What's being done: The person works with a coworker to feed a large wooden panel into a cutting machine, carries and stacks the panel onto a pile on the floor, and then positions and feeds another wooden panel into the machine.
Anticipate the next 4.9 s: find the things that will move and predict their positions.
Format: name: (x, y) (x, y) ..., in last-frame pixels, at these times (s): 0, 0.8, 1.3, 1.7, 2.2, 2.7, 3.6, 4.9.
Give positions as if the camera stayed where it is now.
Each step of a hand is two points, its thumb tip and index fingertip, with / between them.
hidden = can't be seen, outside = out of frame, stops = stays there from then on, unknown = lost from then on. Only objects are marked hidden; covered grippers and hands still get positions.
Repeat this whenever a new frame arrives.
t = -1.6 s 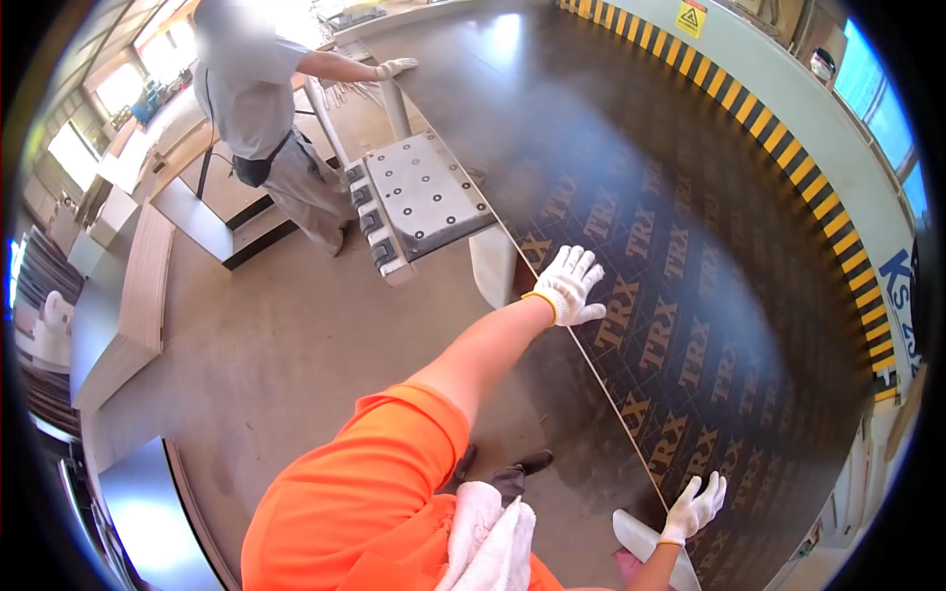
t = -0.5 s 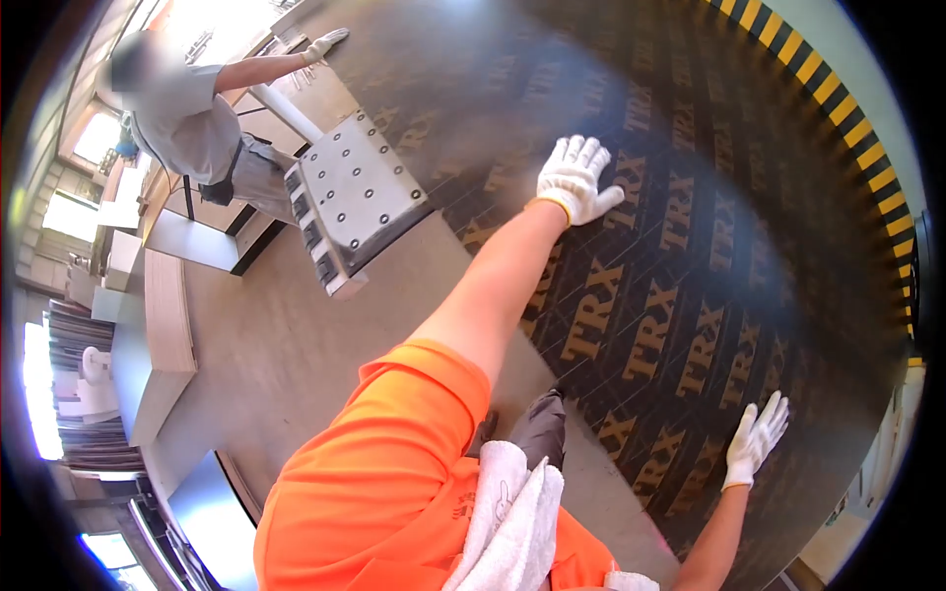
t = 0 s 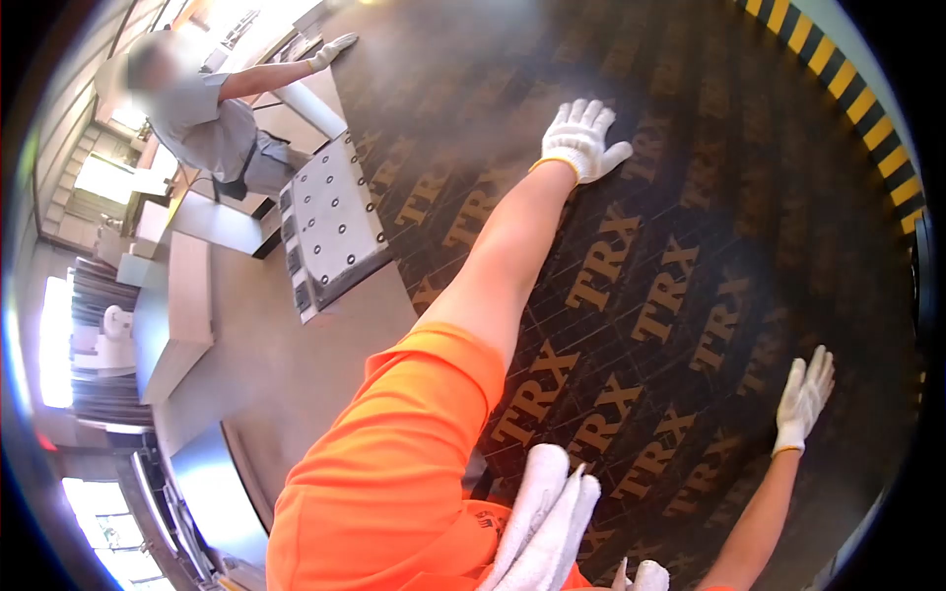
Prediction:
large black TRX plywood panel: (650, 251) (617, 329) (474, 248) (487, 211) (519, 173) (604, 134) (804, 133) (861, 133)
left hand: (623, 146)/(602, 110) (395, 393)/(392, 351) (336, 345)/(320, 306) (371, 302)/(351, 244) (380, 275)/(368, 218) (419, 230)/(416, 183) (599, 165)/(593, 116) (737, 116)/(741, 86)
right hand: (800, 359)/(822, 345) (535, 539)/(582, 532) (469, 496)/(511, 482) (476, 491)/(510, 472) (507, 480)/(543, 455) (606, 433)/(658, 395) (823, 338)/(845, 307) (883, 191)/(886, 178)

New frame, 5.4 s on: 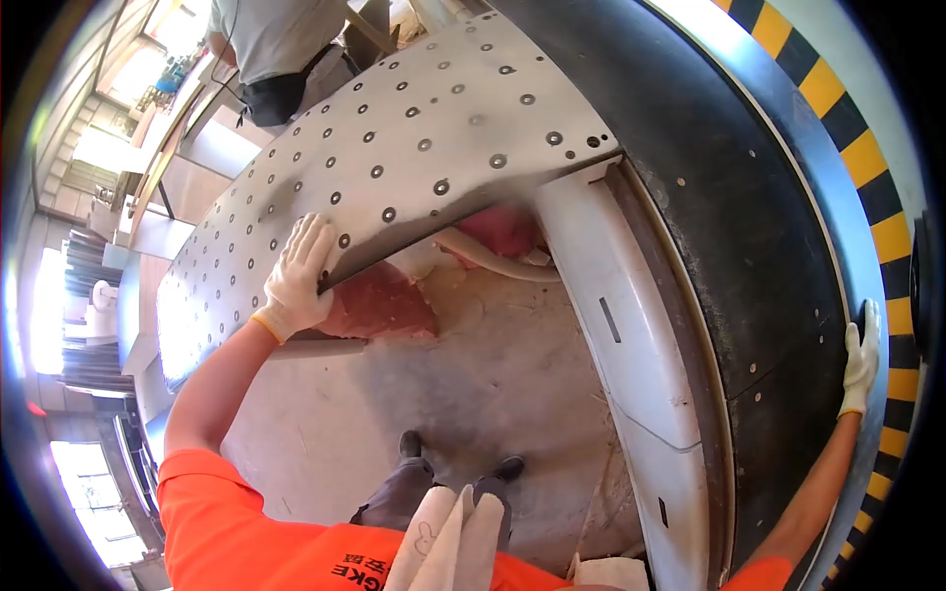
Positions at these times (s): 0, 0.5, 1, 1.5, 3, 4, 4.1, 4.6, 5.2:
large black TRX plywood panel: (846, 236) (851, 223) (846, 193) (824, 146) hidden hidden hidden hidden hidden
left hand: (318, 283)/(329, 229) (378, 255)/(392, 187) (402, 241)/(412, 172) (392, 223)/(405, 153) (247, 555)/(251, 537) unknown
right hand: (851, 325)/(868, 301) (862, 296)/(871, 280) (850, 229)/(864, 218) (844, 195)/(851, 194) (297, 574)/(314, 561) (309, 589)/(327, 581) (306, 584)/(324, 577) outside outside

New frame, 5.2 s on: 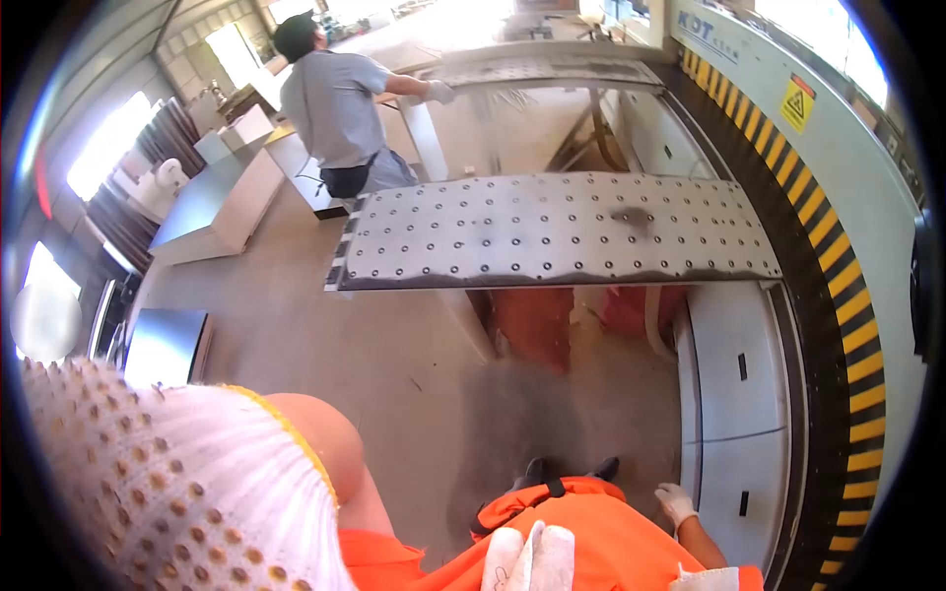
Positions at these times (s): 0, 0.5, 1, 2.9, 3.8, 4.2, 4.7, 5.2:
right hand: (654, 493)/(656, 489) (643, 475)/(646, 469) (646, 475)/(647, 478) (637, 489)/(639, 487) (640, 513)/(638, 518) (624, 491)/(624, 491) unknown

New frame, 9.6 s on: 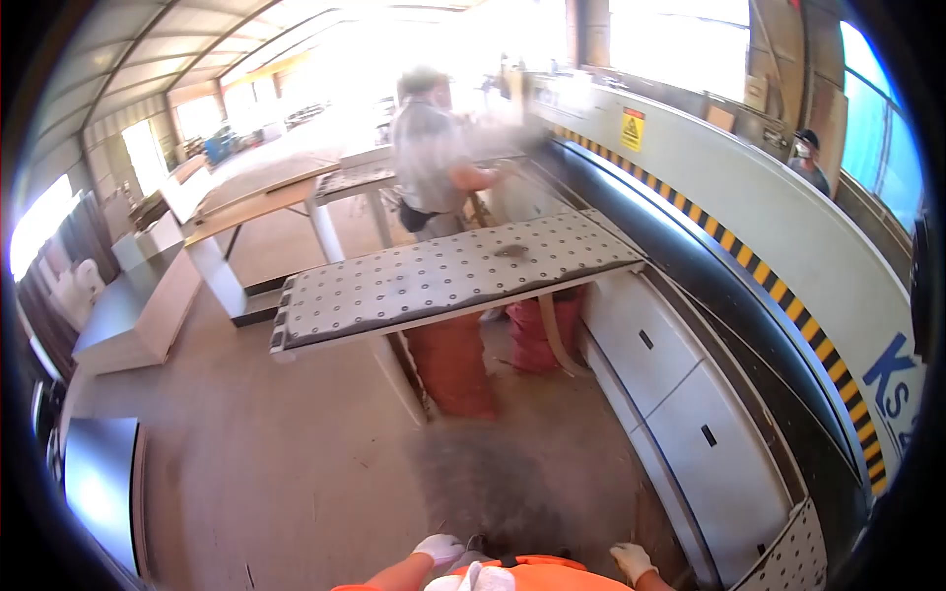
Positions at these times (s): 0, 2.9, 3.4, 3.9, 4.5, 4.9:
large black TRX plywood panel: hidden hidden hidden (510, 240) (427, 228) (428, 225)

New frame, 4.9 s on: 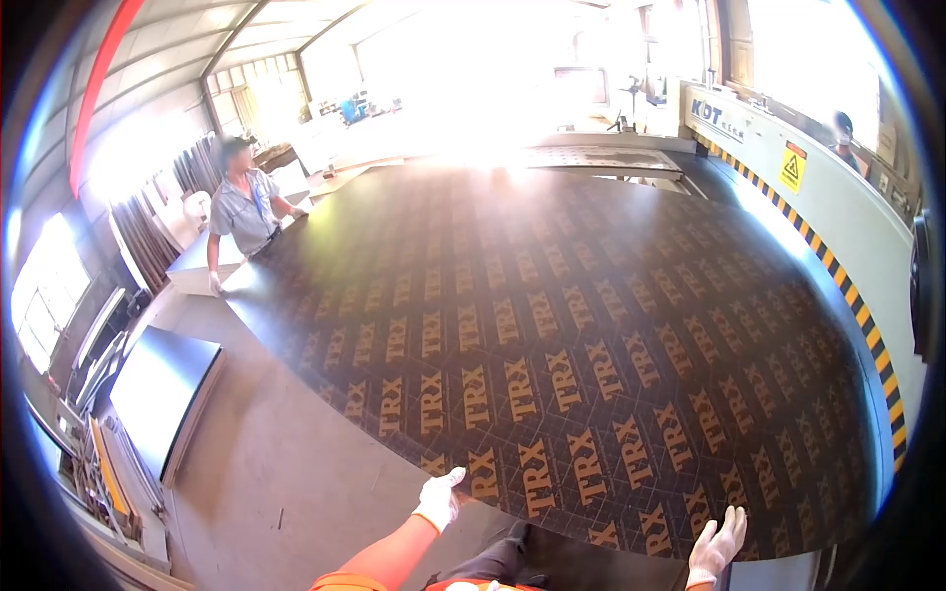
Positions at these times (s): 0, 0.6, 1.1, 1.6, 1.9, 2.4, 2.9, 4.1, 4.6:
large black TRX plywood panel: (517, 288) (528, 317) (528, 296) (490, 291) (488, 288) (492, 290) (568, 296) (542, 283) (542, 283)
thin wooden offcut strip: hidden hidden hidden hidden hidden hidden hidden (812, 343) (720, 244)
left hand: (461, 470)/(461, 471) (453, 530)/(449, 528) (503, 485)/(462, 453) (534, 467)/(519, 433) (534, 470)/(518, 436) (517, 469)/(503, 432) (557, 496)/(561, 442) (640, 506)/(640, 456) (637, 563)/(640, 515)
right hand: (718, 524)/(734, 513) (731, 572)/(752, 556) (731, 520)/(755, 498) (768, 495)/(787, 479) (770, 494)/(789, 477) (766, 500)/(786, 480) (682, 474)/(706, 454) (819, 431)/(811, 437) (743, 310)/(740, 292)

